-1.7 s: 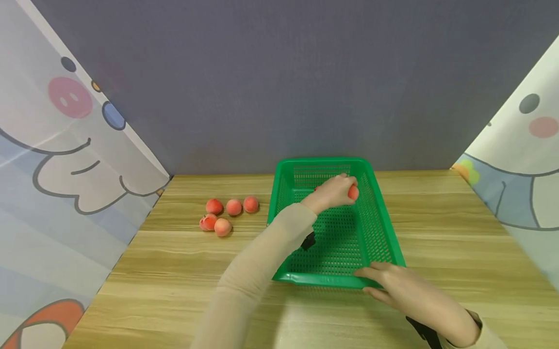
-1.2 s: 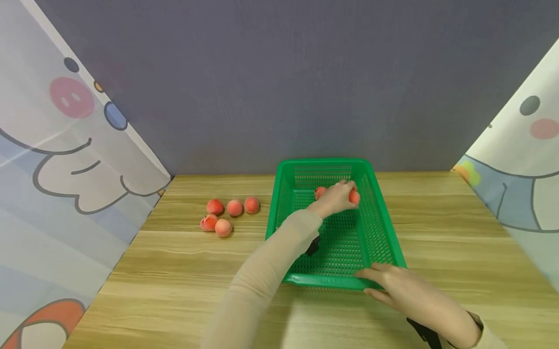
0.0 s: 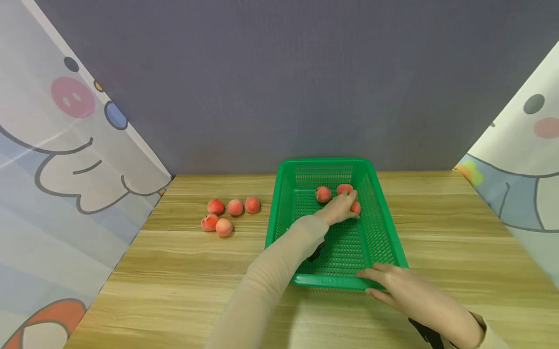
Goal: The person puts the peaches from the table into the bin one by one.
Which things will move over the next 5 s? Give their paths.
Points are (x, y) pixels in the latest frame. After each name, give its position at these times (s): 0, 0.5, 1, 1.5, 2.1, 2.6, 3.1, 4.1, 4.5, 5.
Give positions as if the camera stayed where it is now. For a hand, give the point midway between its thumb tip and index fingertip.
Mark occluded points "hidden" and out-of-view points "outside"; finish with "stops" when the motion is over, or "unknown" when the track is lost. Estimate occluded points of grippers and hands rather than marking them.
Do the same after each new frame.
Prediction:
left hand: (364, 207) (362, 208) (361, 209) (361, 207) (352, 207) (346, 208) (335, 210) (301, 195) (278, 194) (257, 199)

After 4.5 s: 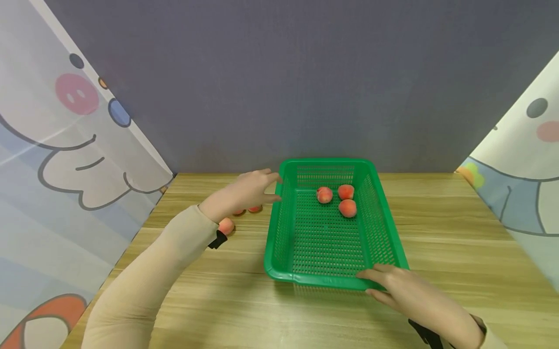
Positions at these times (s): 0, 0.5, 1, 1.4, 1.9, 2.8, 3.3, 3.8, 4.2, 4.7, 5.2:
pale pink peach: (225, 226) (225, 226) (225, 226) (225, 226) (225, 226) (225, 226) (226, 225) (226, 226) (228, 225) (231, 216) (240, 203)
left hand: (280, 193) (259, 198) (242, 211) (233, 220) (222, 229) (223, 226) (226, 227) (229, 229) (231, 225) (233, 220) (243, 207)

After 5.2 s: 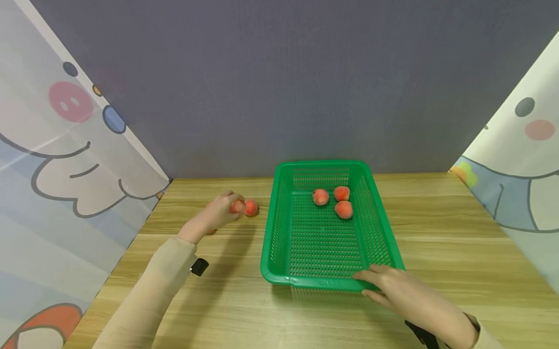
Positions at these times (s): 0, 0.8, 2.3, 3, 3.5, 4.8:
pale pink peach: (236, 207) (267, 189) (323, 194) (328, 202) (327, 208) (326, 212)
left hand: (239, 210) (268, 190) (330, 197) (338, 201) (333, 212) (329, 217)

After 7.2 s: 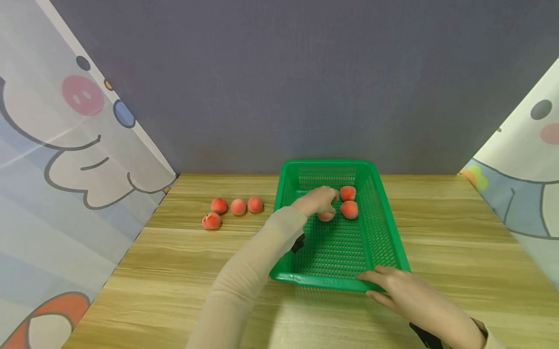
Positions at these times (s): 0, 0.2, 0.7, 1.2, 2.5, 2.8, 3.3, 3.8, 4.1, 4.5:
left hand: (338, 209) (341, 204) (346, 196) (337, 199) (258, 193) (239, 194) (218, 202) (211, 208) (208, 212) (206, 215)

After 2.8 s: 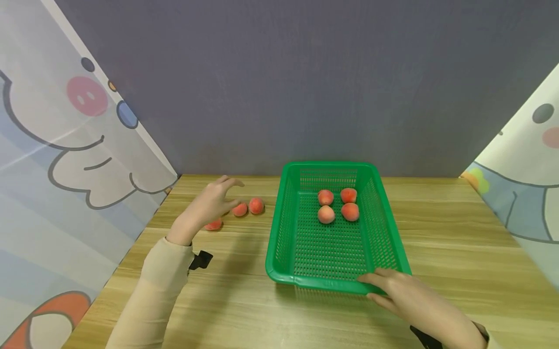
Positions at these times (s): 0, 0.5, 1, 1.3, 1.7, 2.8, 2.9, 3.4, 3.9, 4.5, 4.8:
red peach with pale patches: (214, 224) (214, 224) (214, 224) (214, 224) (214, 224) (213, 220) (214, 220) (213, 221) (219, 212) (233, 204) (239, 197)
left hand: (240, 195) (219, 202) (213, 209) (209, 212) (207, 216) (210, 222) (210, 222) (209, 223) (215, 214) (230, 204) (238, 197)

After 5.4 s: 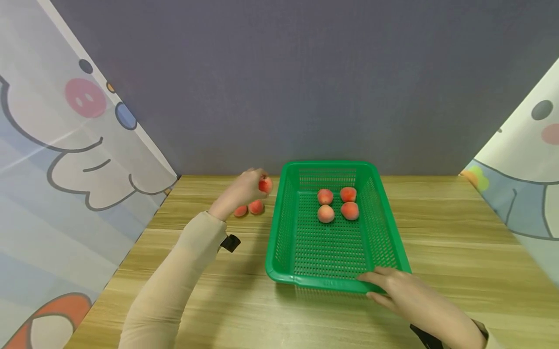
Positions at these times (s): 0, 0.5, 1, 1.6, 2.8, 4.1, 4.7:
red peach with pale patches: (264, 185) (288, 184) (311, 185) (337, 192) (364, 219) (359, 231) (359, 233)
left hand: (265, 186) (290, 184) (316, 187) (344, 195) (371, 226) (366, 239) (366, 241)

